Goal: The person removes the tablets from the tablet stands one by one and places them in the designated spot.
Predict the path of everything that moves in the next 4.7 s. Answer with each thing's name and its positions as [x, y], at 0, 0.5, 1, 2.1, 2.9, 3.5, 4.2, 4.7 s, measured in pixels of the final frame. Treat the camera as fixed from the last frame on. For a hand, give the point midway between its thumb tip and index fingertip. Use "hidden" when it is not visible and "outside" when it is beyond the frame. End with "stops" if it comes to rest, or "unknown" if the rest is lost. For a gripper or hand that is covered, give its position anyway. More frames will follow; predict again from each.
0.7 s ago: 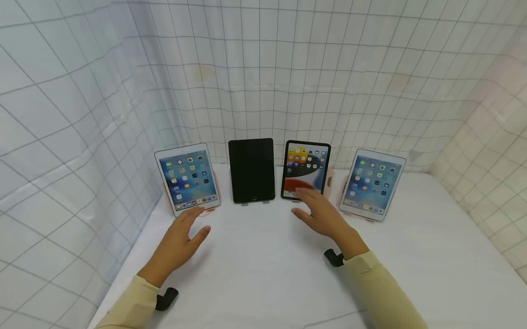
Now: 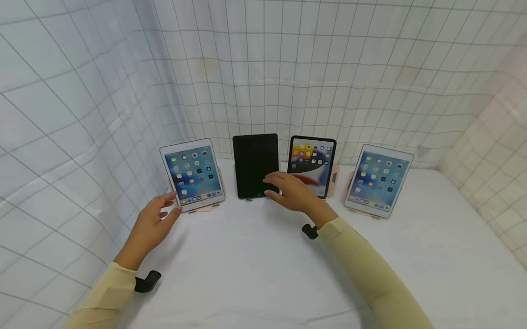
white tablet with blue home screen: [193, 175] [193, 175] [193, 175] [193, 175] [193, 175] [194, 176] [196, 182] [197, 195]
left hand: [171, 199] [166, 182] [165, 171] [159, 168] [158, 166] [161, 167] [161, 168] [163, 174]
right hand: [257, 188] [240, 176] [221, 169] [207, 156] [206, 155] [210, 156] [213, 161] [215, 171]

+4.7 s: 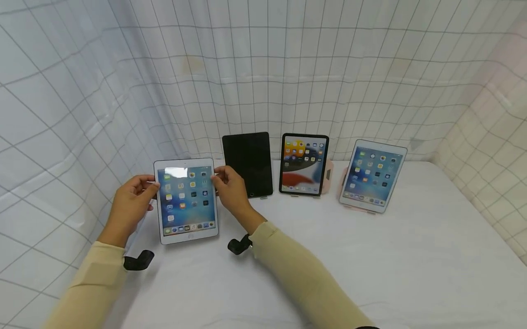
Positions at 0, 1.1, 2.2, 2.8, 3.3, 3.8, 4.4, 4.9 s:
white tablet with blue home screen: [186, 200] [185, 228] [177, 248] [173, 254] [173, 256] stops
left hand: [149, 180] [153, 204] [151, 224] [149, 229] [150, 231] stops
right hand: [204, 174] [204, 198] [200, 218] [197, 225] [198, 227] [199, 228] stops

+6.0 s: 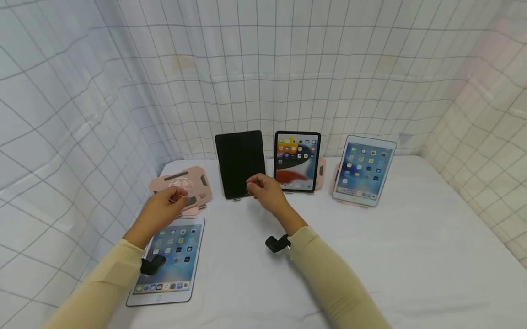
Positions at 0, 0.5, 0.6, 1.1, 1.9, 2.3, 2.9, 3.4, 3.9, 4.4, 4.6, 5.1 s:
black tablet with dark screen: [241, 164] [241, 164] [241, 164] [241, 164] [241, 165] [242, 166] [242, 166] [241, 171] [240, 184] [238, 201] [236, 208] [233, 226]
left hand: [179, 195] [198, 167] [203, 164] [206, 155] [208, 151] [209, 152] [210, 154] [208, 159] [205, 168] [202, 183] [200, 188] [197, 203]
right hand: [239, 183] [253, 160] [255, 156] [256, 146] [254, 145] [255, 145] [256, 146] [257, 151] [257, 163] [257, 176] [256, 182] [252, 199]

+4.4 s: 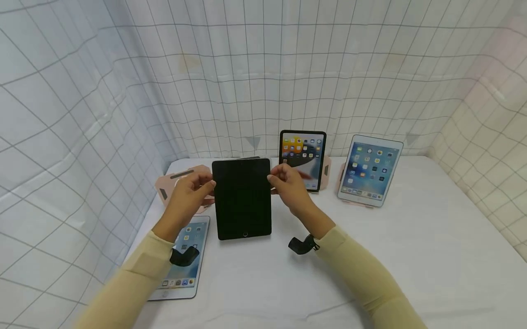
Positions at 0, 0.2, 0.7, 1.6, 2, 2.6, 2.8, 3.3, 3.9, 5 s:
black tablet with dark screen: [242, 199] [240, 206] [237, 223] [228, 243] [229, 247] [229, 250] [229, 251] stops
left hand: [207, 181] [205, 186] [202, 199] [195, 216] [199, 221] [201, 225] [201, 226] [201, 226] [201, 226] [211, 220]
right hand: [261, 175] [260, 181] [256, 197] [247, 216] [249, 220] [249, 224] [249, 226] [249, 227] [247, 227] [252, 216]

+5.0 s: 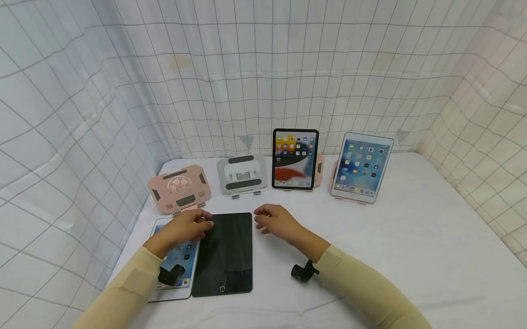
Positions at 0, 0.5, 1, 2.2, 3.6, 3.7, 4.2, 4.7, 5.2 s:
black tablet with colorful home screen: [295, 159] [295, 159] [295, 159] [295, 159] [292, 173] [292, 176] [288, 191] [284, 206] [281, 222]
left hand: [205, 220] [231, 193] [254, 166] [266, 143] [262, 155] [261, 158] [256, 170] [252, 184] [248, 198]
right hand: [247, 215] [285, 184] [309, 162] [311, 143] [309, 153] [309, 156] [305, 171] [301, 184] [297, 196]

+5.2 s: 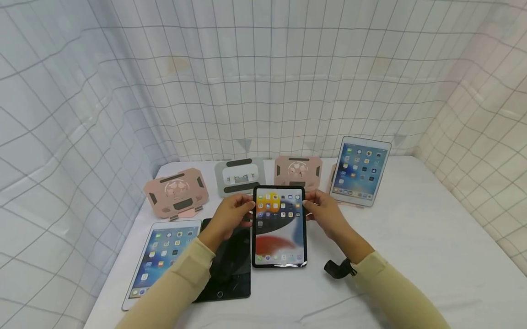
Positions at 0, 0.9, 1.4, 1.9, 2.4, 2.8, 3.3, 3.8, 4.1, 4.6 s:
black tablet with colorful home screen: [279, 226] [278, 243] [279, 250] stops
left hand: [246, 202] [244, 220] [244, 227] [243, 228] [243, 230] [243, 229] [249, 228] [266, 209] [282, 196] [309, 175]
right hand: [295, 200] [291, 216] [291, 223] [290, 225] [290, 227] [290, 227] [306, 216] [347, 202] [366, 194] [384, 177]

